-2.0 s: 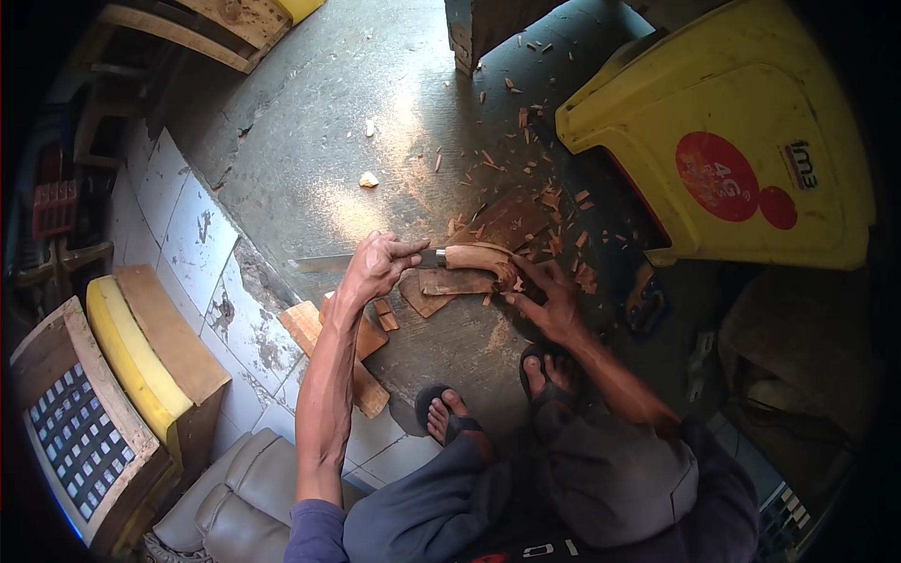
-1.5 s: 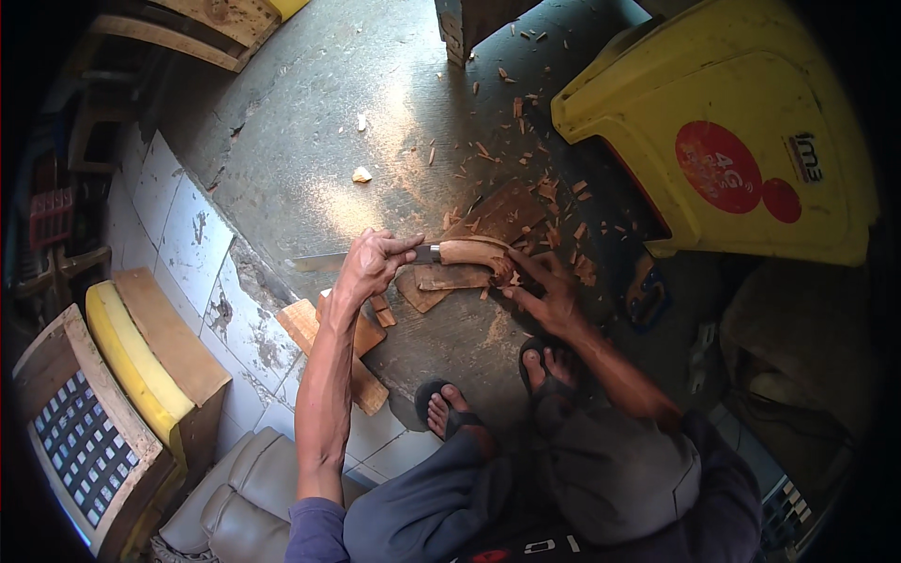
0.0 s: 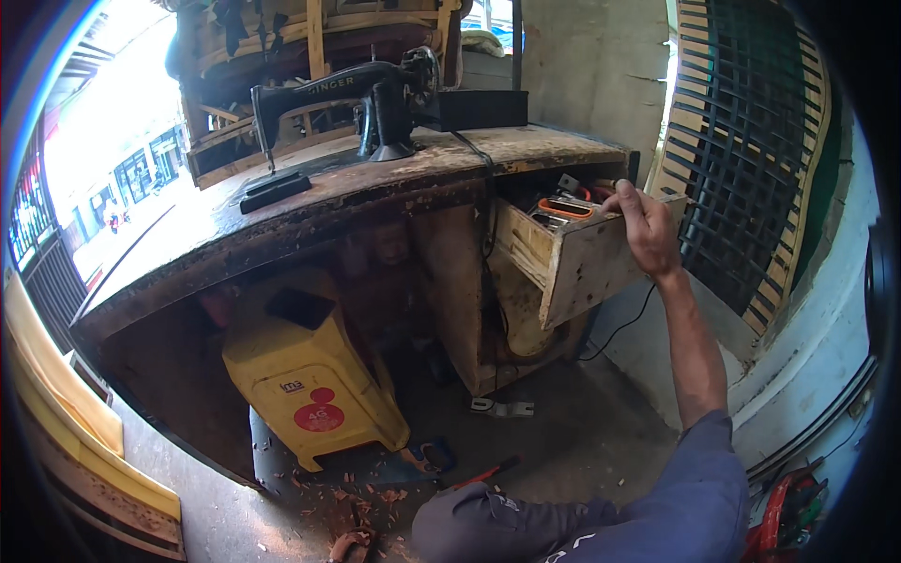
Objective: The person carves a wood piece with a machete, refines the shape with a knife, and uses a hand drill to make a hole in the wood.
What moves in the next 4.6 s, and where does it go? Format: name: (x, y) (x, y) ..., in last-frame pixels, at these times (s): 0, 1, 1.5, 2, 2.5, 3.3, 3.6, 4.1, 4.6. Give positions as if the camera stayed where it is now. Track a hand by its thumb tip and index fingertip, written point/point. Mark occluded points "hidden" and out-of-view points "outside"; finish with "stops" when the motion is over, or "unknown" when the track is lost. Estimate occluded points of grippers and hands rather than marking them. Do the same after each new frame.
machete with curved wooden handle: (342, 548) outside outside outside outside (349, 552) outside hidden (98, 512)
wooden tool drawer: (584, 246) hidden hidden (595, 230) (593, 255) (579, 244) (592, 245) (593, 219) (593, 219)
left hand: (324, 547)/(320, 543) outside outside outside outside (363, 545)/(362, 543) outside unknown

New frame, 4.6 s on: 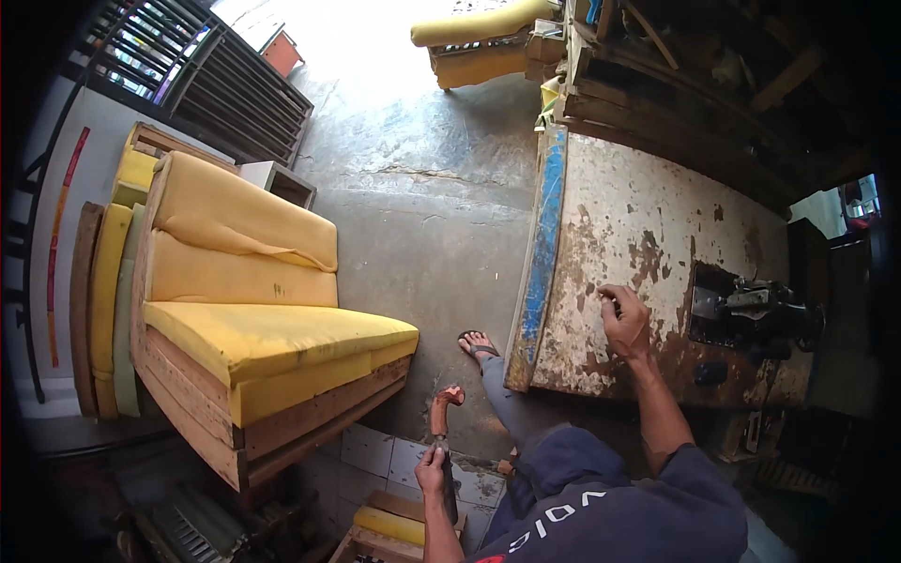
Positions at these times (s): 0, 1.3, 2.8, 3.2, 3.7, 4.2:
machete with curved wooden handle: (439, 443) (427, 357) (460, 495) (516, 533) (525, 448) (531, 429)
small dark carving blade: hidden (556, 144) (626, 392) (617, 491) hidden hidden
left hand: (439, 449)/(438, 443) (423, 359)/(425, 361) (460, 503)/(455, 495) (516, 542)/(508, 536) (525, 455)/(523, 451) (530, 435)/(527, 431)
right hand: (611, 301)/(606, 291) (560, 148)/(560, 148) (614, 398)/(613, 387) (609, 497)/(609, 491) (583, 420)/(575, 403) (563, 400)/(548, 396)

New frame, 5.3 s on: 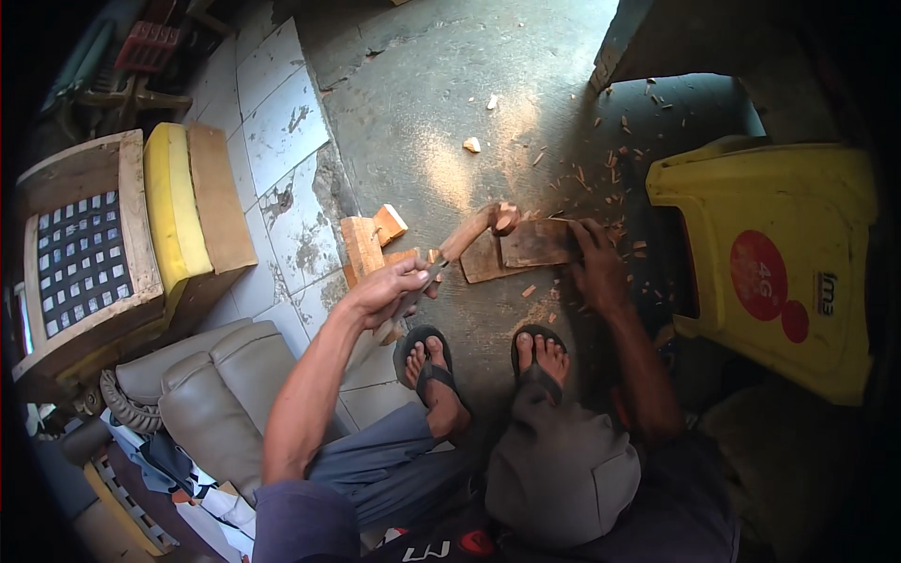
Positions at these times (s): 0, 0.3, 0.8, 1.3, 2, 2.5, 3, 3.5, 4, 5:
machete with curved wooden handle: (438, 260) (402, 319) (379, 264) (513, 247) (507, 263) (501, 263) (458, 190) (450, 206) (455, 210) (456, 211)
flat dark brown wooden block: (538, 243) (536, 250) (534, 254) (555, 255) (554, 256) (540, 234) (461, 153) stops
small dark carving blade: hidden hidden hidden hidden hidden (554, 251) (498, 166) (504, 190) stops
left hand: (428, 276)/(432, 276) (394, 325)/(394, 327) (370, 274)/(366, 276) (506, 253)/(506, 246) (506, 267)/(502, 250) (497, 263)/(491, 249) (453, 188)/(450, 183) (449, 209)/(440, 198) (454, 213)/(442, 201) (456, 212)/(442, 206)
right hand: (575, 260)/(573, 222) (578, 262)/(574, 223) (579, 261)/(570, 223) (605, 261)/(614, 227) (575, 272)/(587, 251) (525, 253)/(570, 226) (473, 174)/(487, 163) (483, 187)/(493, 182) stops

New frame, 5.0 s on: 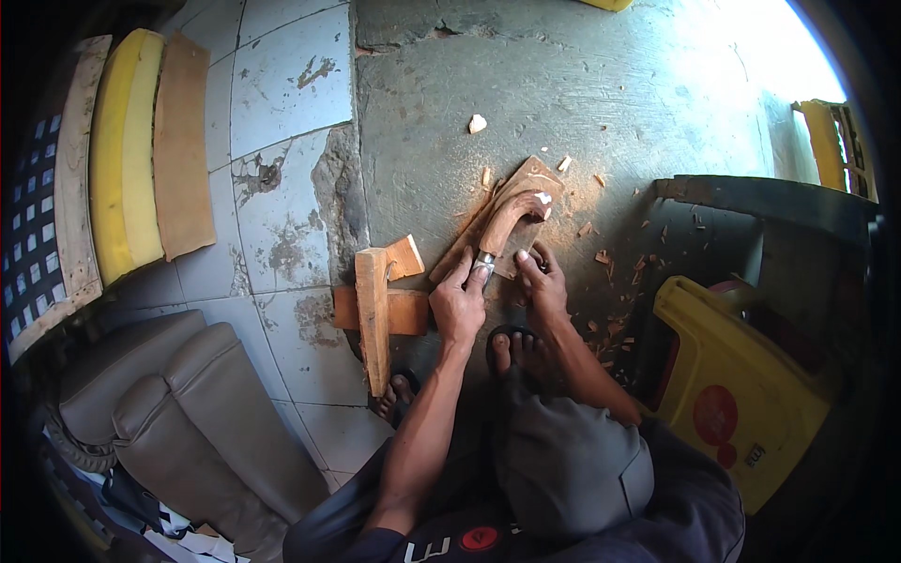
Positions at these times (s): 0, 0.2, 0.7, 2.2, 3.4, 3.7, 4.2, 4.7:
small dark carving blade: (538, 259) (536, 259) (535, 258) (532, 256) (551, 249) (547, 242) stops
right hand: (522, 255)/(525, 242) (521, 254)/(525, 242) (520, 253)/(526, 240) (515, 253)/(522, 238) (551, 237)/(546, 234) (542, 236)/(541, 227) stops

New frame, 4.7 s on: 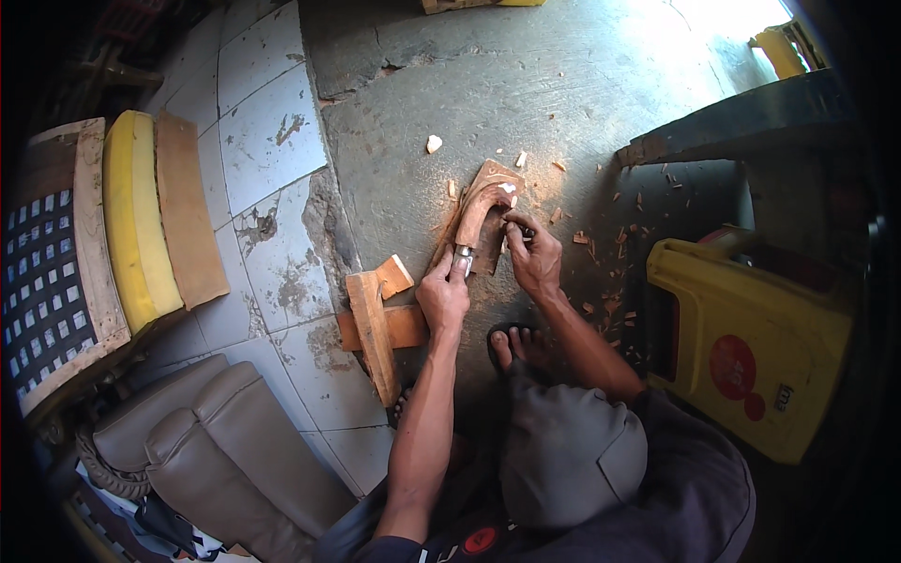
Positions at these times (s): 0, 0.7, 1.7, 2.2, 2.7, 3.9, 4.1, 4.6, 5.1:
small dark carving blade: (518, 228) (512, 226) (503, 240) (496, 254) (495, 264) (513, 225) stops
right hand: (511, 226)/(510, 216) (507, 224)/(505, 216) (495, 244)/(495, 235) (493, 254)/(491, 245) (489, 262)/(488, 252) (505, 224)/(506, 215) stops

